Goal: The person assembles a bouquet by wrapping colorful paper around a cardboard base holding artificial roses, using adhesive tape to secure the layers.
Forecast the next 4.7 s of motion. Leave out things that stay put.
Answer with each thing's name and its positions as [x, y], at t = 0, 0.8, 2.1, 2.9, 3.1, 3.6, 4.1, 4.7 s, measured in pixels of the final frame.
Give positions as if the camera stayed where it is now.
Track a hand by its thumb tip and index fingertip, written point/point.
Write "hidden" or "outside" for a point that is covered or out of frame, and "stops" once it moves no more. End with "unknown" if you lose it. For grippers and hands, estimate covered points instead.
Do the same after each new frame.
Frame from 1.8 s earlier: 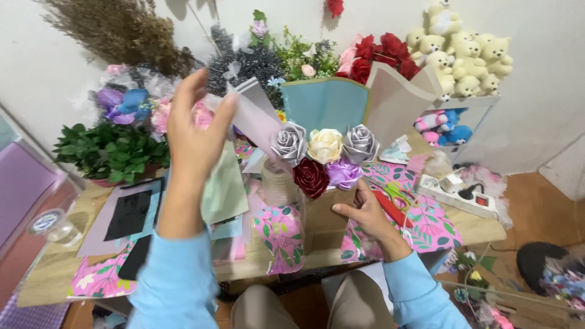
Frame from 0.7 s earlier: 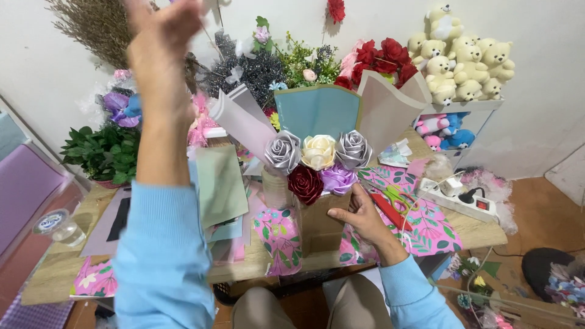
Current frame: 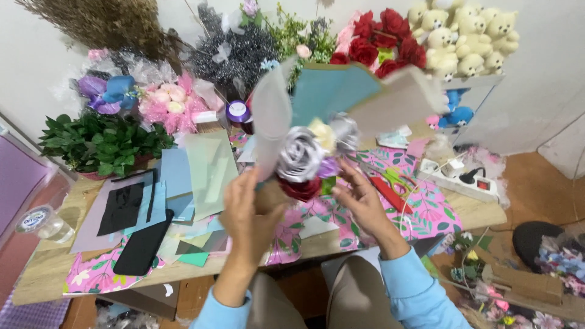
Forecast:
rose bouquet with cardboard base and paper wrap: [306, 160] [254, 202] [247, 233] [252, 231] [250, 231] stops
left hand: [287, 209]/[260, 169] [240, 218]/[244, 209] [267, 268]/[261, 243] [317, 238]/[315, 238] [315, 234]/[314, 234] [317, 234]/[315, 234] [319, 237]/[315, 237] [314, 231]/[316, 227]
right hand: [334, 191]/[341, 159] [338, 170]/[338, 171] [340, 265]/[337, 228] [336, 232]/[353, 201] [334, 221]/[343, 196] [327, 228]/[325, 225] [322, 237]/[320, 235] [323, 241]/[320, 231]

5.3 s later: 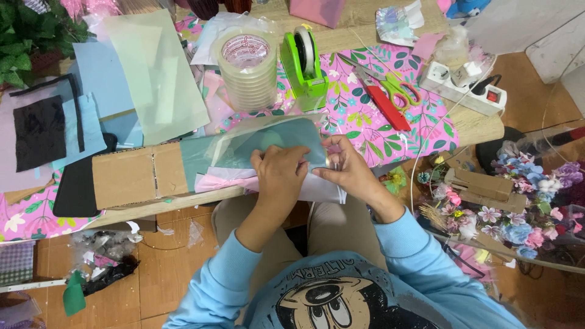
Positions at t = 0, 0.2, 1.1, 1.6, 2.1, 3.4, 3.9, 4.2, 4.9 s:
rose bouquet with cardboard base and paper wrap: [223, 161] [222, 159] [231, 166] [235, 168] [232, 172] [234, 177] [237, 175] [232, 170] [234, 166]
strip of clear tape: hidden hidden hidden hidden hidden [324, 86] [329, 112] [317, 127] [334, 119]
left hand: [306, 160]/[304, 157] [302, 158]/[304, 159] [304, 209]/[281, 158] [211, 203]/[187, 148] [202, 201]/[190, 162] [198, 203]/[196, 162] [255, 189]/[251, 156] [324, 186]/[309, 145] [321, 159]/[308, 133]
right hand: [318, 173]/[324, 145] [317, 173]/[323, 139] [323, 175]/[335, 129] [331, 89]/[333, 85] [314, 73]/[329, 87] [327, 90]/[328, 94] [332, 117]/[331, 118] [315, 130]/[314, 134] [340, 126]/[336, 128]

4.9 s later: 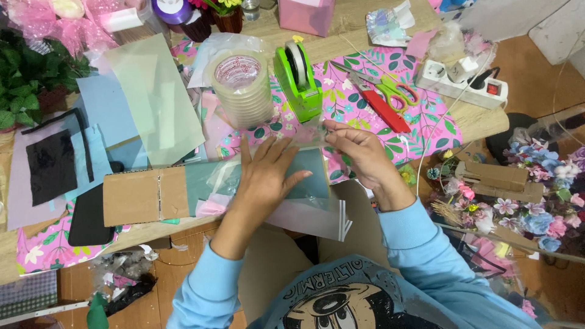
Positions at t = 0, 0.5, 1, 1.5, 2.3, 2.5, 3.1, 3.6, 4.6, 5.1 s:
strip of clear tape: [322, 132] [326, 147] [303, 145] [301, 147] [301, 149] [302, 150] hidden hidden hidden hidden
left hand: [312, 173]/[297, 148] [311, 174]/[299, 151] [312, 175]/[299, 155] [313, 176]/[300, 156] [313, 177]/[299, 154] [316, 177]/[301, 152] [320, 177]/[298, 156] stops
right hand: [328, 139]/[325, 141] [339, 152]/[334, 154] [307, 147]/[306, 149] [305, 147]/[303, 148] [305, 155]/[305, 149] [306, 157]/[305, 148] [308, 159]/[307, 135] [309, 152]/[307, 152] [306, 153]/[307, 147] [308, 153]/[313, 134]

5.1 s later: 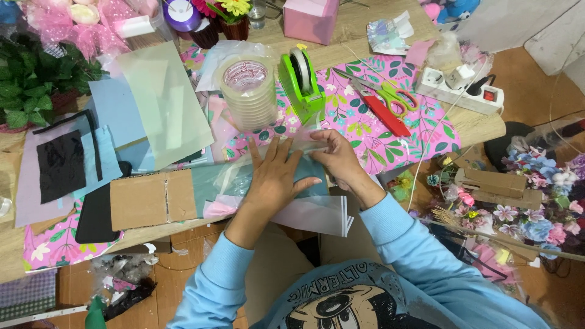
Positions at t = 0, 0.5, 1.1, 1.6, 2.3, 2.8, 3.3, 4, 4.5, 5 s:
rose bouquet with cardboard base and paper wrap: [230, 188] [231, 188] [231, 189] [232, 192] [233, 188] [205, 53] [246, 64] [255, 72] [259, 82] [245, 43]
left hand: [322, 178]/[300, 153] [323, 180]/[300, 152] [324, 180]/[300, 152] [204, 242]/[178, 182] [189, 226]/[171, 181] [248, 174]/[231, 134] [256, 129]/[207, 73] [265, 122]/[236, 78] [268, 131]/[232, 89] [250, 93]/[208, 64]
right hand: [308, 154]/[313, 135] [309, 157]/[312, 132] [312, 162]/[313, 134] [368, 147]/[371, 130] [363, 145]/[363, 136] [298, 167]/[297, 122] [278, 159]/[287, 111] [271, 125]/[269, 87] [271, 129]/[268, 92] [272, 143]/[279, 101]

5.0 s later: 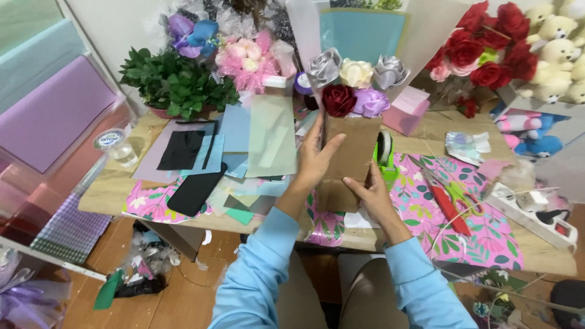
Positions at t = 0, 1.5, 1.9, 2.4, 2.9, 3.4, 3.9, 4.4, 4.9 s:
pale green translucent sheet: [272, 134] [281, 134] [280, 136] [237, 126] [233, 134] [221, 133] [224, 142] stops
dark navy paper sheet: hidden hidden hidden [267, 137] [267, 137] [240, 124] [229, 117] [281, 161] [296, 194]
left hand: [346, 134]/[323, 107] [280, 179]/[285, 167] [258, 172]/[269, 162] [205, 168]/[217, 156] [253, 172]/[253, 169] [223, 154]/[221, 154] [212, 149]/[213, 151] [298, 217]/[291, 210] [305, 246]/[259, 214]
right hand: [342, 180]/[359, 151] [365, 192]/[370, 176] [374, 199]/[373, 187] [370, 200]/[369, 187] [365, 198]/[363, 186] [365, 198]/[362, 187] [364, 197]/[364, 184] [336, 228]/[336, 201] [317, 229]/[311, 207]

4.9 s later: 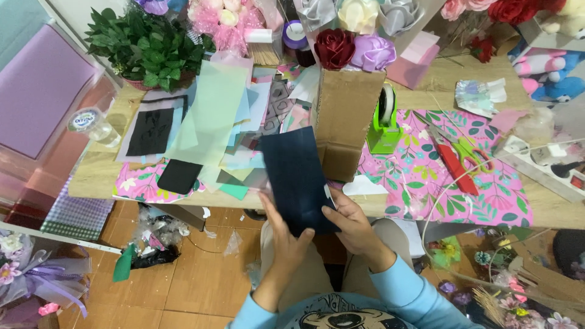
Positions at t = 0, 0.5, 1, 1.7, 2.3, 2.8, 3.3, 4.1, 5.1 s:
dark navy paper sheet: [297, 180] [288, 197] [295, 191] [301, 189] [309, 159] [287, 148] [305, 140] [380, 117] [396, 137]
left hand: [312, 229]/[260, 194] [311, 210]/[293, 190] [323, 206]/[301, 187] [320, 201]/[317, 195] [317, 187]/[312, 187] [308, 171]/[303, 177] [313, 171]/[310, 174] [330, 131]/[295, 104] [357, 167]/[352, 155]
right hand: [324, 209]/[316, 184] [321, 219]/[325, 192] [329, 214]/[331, 213] [339, 205]/[341, 200] [337, 176]/[333, 171] [321, 168]/[316, 166] [320, 172]/[316, 168] [364, 158]/[360, 156] [377, 171]/[377, 169]

